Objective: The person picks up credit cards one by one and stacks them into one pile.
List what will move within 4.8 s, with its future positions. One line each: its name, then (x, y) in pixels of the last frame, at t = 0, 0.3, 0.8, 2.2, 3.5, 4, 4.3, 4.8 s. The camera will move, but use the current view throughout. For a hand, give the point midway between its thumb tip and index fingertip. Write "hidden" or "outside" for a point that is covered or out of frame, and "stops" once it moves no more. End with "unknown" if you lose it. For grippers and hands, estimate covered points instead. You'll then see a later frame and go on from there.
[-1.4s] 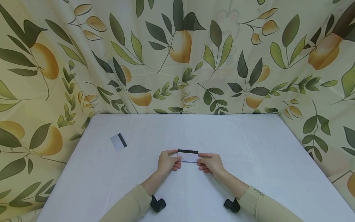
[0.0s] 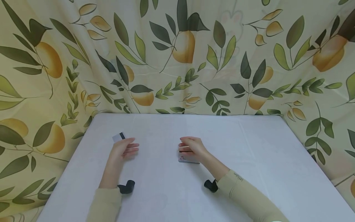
white card with black magnetic stripe: (119, 139) (119, 139) (119, 139) (119, 139) (125, 143) (126, 144) (129, 144) (135, 139)
left hand: (141, 139) (123, 139) (108, 140) (116, 139) (122, 142) (127, 148) (129, 148) (137, 145)
right hand: (187, 139) (176, 137) (159, 136) (140, 134) (144, 136) (143, 139) (144, 142) (149, 142)

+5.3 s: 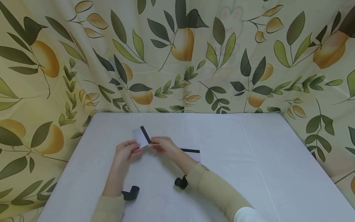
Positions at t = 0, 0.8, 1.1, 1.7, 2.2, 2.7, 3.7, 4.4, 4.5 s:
white card with black magnetic stripe: (142, 136) (152, 140) (155, 146) (160, 155) (165, 154) (174, 147) (190, 151) (189, 154) (190, 154)
left hand: (145, 143) (151, 142) (151, 142) (156, 151) (160, 152) (170, 149) (186, 152) stops
right hand: (157, 139) (168, 142) (172, 146) (177, 154) (181, 150) (191, 148) (206, 153) stops

